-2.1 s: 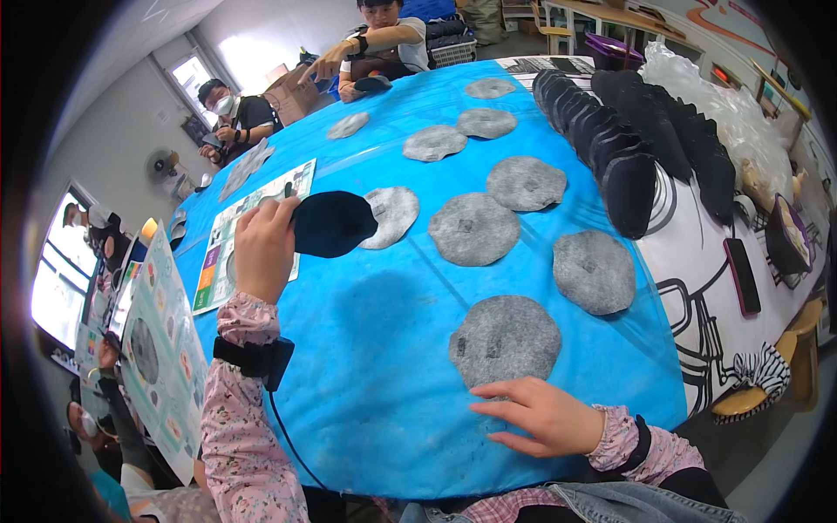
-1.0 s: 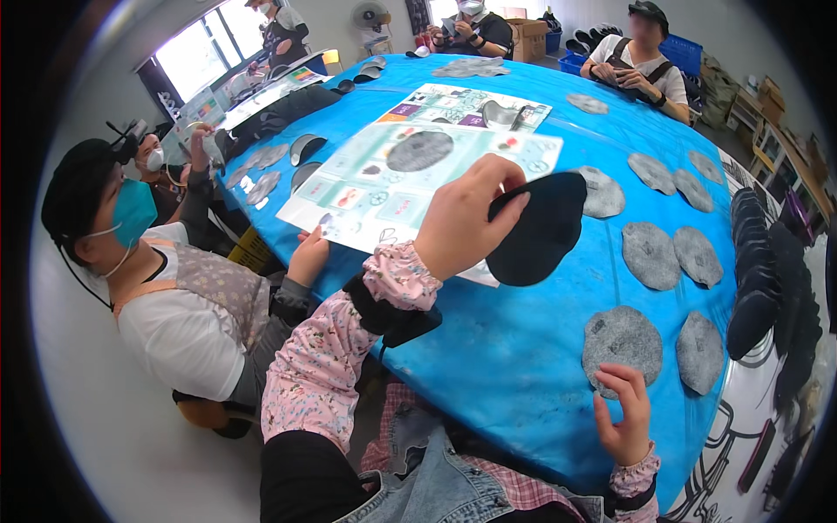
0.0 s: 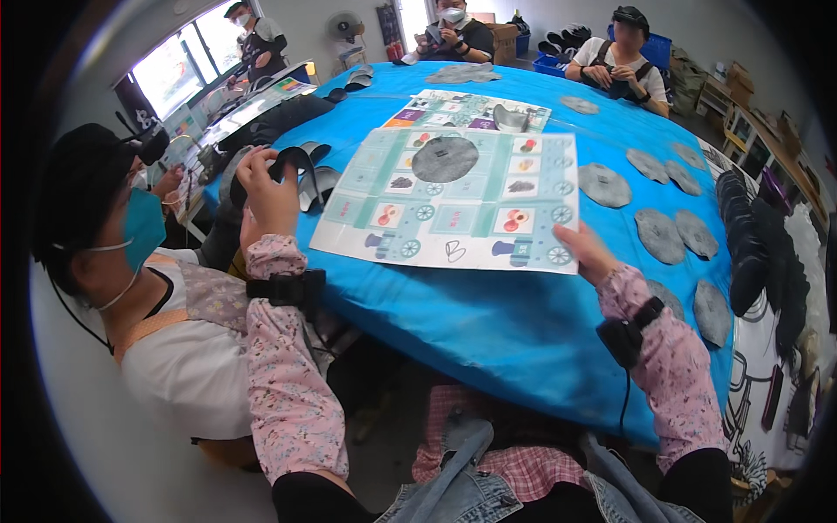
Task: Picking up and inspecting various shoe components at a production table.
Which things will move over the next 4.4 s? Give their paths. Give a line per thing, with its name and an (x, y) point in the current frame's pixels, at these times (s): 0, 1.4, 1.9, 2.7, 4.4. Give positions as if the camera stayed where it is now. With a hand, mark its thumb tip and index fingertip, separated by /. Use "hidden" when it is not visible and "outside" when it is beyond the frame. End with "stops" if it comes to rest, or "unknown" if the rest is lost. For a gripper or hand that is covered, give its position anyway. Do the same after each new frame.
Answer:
round grey and black fabric piece: (285, 170) (375, 235) (359, 214) (364, 251) (364, 251)
laminated fruit train sheet marked B: (455, 199) (613, 172) (609, 158) (609, 93) (676, 163)
round grey and black fabric piece: (445, 158) (577, 93) (581, 85) (492, 57) (417, 40)
left hand: (291, 155)/(277, 150) (360, 240)/(357, 231) (352, 221)/(343, 208) (516, 97)/(497, 76) (434, 33)/(416, 26)
right hand: (554, 222)/(544, 215) (716, 276)/(711, 255) (717, 283)/(711, 265) (665, 286)/(662, 264) (736, 295)/(738, 265)

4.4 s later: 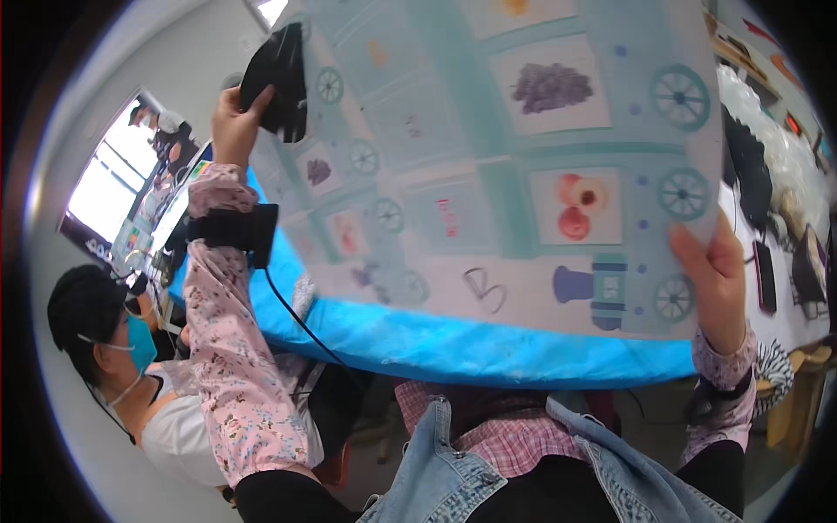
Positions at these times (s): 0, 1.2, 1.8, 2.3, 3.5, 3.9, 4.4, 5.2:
laminated fruit train sheet marked B: (477, 157) (608, 218) (612, 225) (606, 226) (674, 228) (644, 214) (343, 136) (280, 223)
round grey and black fabric piece: (277, 84) (486, 113) (486, 145) (460, 133) (327, 99) (289, 158) (294, 309) (300, 318)
left hand: (276, 81)/(261, 80) (441, 193)/(440, 186) (462, 132)/(458, 138) (435, 111)/(428, 117) (287, 103)/(294, 106) (244, 170)/(260, 155) (245, 348)/(253, 328) (310, 377)/(302, 349)
right hand: (684, 236)/(681, 194) (732, 274)/(724, 246) (739, 305)/(732, 271) (742, 301)/(733, 273) (769, 314)/(762, 291) (744, 254)/(731, 227) (492, 100)/(478, 96) (337, 187)/(372, 185)

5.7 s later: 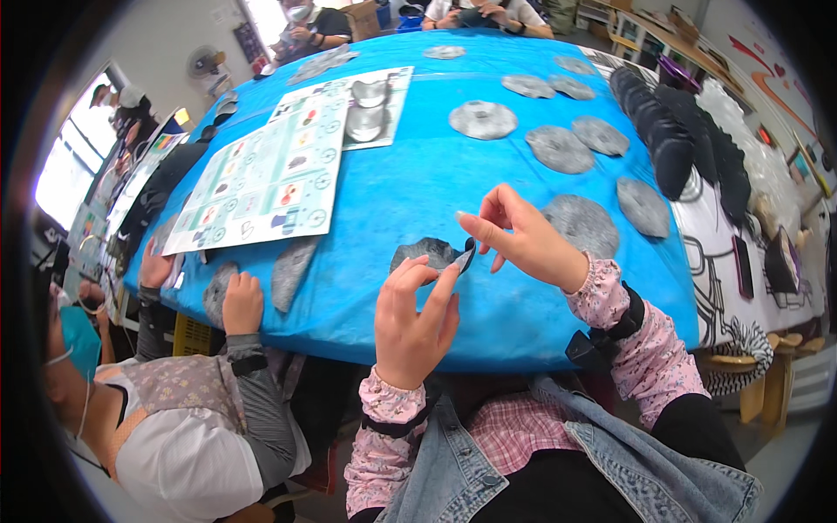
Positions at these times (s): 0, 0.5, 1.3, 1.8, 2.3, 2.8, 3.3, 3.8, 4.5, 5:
round grey and black fabric piece: (432, 258) (474, 252) (454, 277) (467, 276) (482, 321) (430, 306) (454, 313) (459, 308) (447, 279) (468, 274)
left hand: (444, 294)/(456, 264) (512, 326)/(498, 277) (423, 233)/(423, 244) (437, 244)/(431, 245) (421, 279)/(423, 288) (376, 284)/(418, 268) (385, 302)/(424, 282) (410, 325)/(433, 304) (376, 300)/(393, 268) (392, 294)/(422, 262)
right hand: (464, 218)/(481, 218) (514, 248)/(515, 217) (538, 246)/(534, 239) (467, 243)/(482, 232) (515, 269)/(526, 274) (468, 248)/(478, 257) (471, 280)/(488, 266) (484, 269)/(503, 274) (538, 183)/(519, 211) (491, 246)/(505, 214)

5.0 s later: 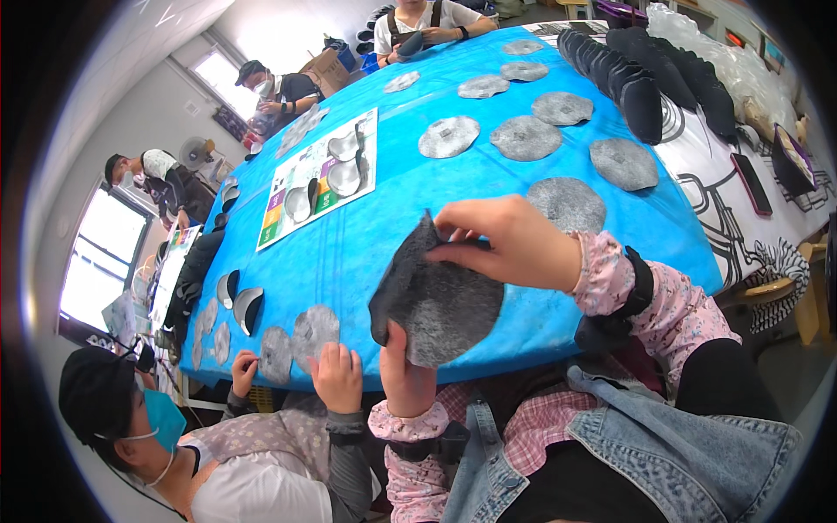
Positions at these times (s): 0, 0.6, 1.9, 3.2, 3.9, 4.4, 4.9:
round grey and black fabric piece: (438, 294) (451, 314) (440, 309) (537, 187) (496, 328) (508, 239) (618, 185)
left hand: (383, 327)/(406, 293) (394, 337)/(396, 305) (370, 300)/(383, 298) (475, 218)/(492, 170) (480, 343)/(426, 281) (452, 274)/(401, 217) (362, 184)/(308, 189)
right hand: (440, 267)/(448, 234) (457, 281)/(471, 272) (475, 234)/(456, 252) (553, 148)/(550, 132) (505, 292)/(494, 274) (538, 223)/(542, 211) (634, 167)/(625, 176)

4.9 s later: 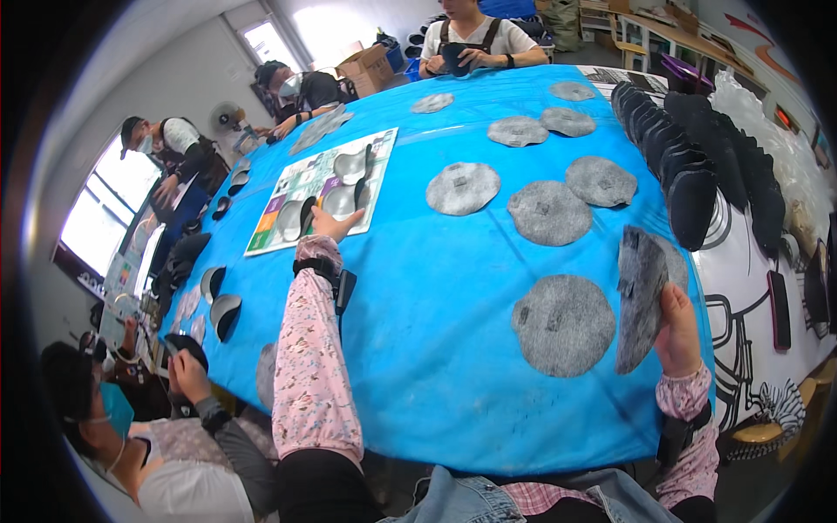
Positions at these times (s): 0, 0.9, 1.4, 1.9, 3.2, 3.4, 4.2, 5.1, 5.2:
round grey and black fabric piece: (641, 298) (631, 302) (635, 315) (641, 307) (616, 473) (578, 469) (578, 435) (598, 433) (598, 433)
curved black shoe piece with grey lining: (343, 201) (451, 321) (451, 321) (451, 321) (471, 343) (450, 401) (525, 512) (544, 510) (544, 510)
curved black shoe piece with grey lining: (294, 218) (294, 218) (290, 215) (309, 232) (341, 310) stops
left hand: (359, 211)/(305, 202) (344, 228)/(331, 210) (308, 222)/(257, 230) (328, 247)/(300, 248) (440, 309)/(460, 312) (398, 375)/(447, 353) (560, 520)/(484, 458) (574, 520)/(510, 462) (574, 520)/(510, 462)
right hand: (665, 282)/(652, 289) (663, 288)/(647, 293) (660, 301)/(654, 310) (667, 297)/(648, 298) (635, 484)/(646, 481) (613, 483)/(622, 484) (596, 448)/(590, 441) stops

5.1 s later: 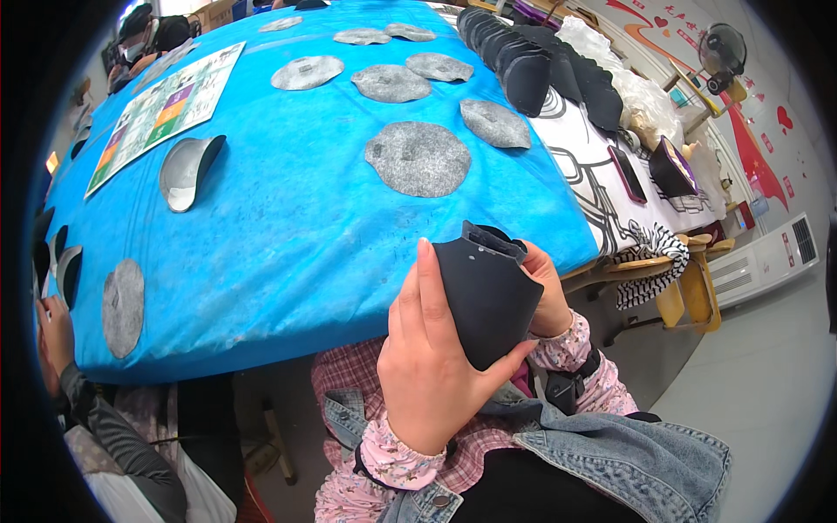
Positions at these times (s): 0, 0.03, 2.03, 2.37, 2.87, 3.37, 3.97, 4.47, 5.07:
round grey and black fabric piece: (492, 241) (491, 240) (492, 241) (494, 241) (495, 240) (495, 242) (496, 238) (592, 193) (577, 178)
curved black shoe piece with grey lining: (487, 301) (486, 300) (485, 305) (485, 305) (487, 305) (486, 306) (485, 309) (579, 258) (597, 258)
left hand: (516, 338)/(420, 238) (517, 338)/(421, 238) (519, 342)/(417, 237) (519, 342)/(416, 237) (520, 341)/(417, 233) (520, 341)/(416, 236) (522, 343)/(413, 237) (582, 318)/(511, 168) (591, 317)/(533, 162)
right hand: (498, 258)/(489, 258) (498, 258)/(489, 258) (497, 259)/(489, 265) (499, 260)/(491, 266) (502, 258)/(492, 266) (500, 260)/(496, 270) (504, 250)/(492, 254) (560, 228)/(525, 200) (560, 230)/(533, 188)

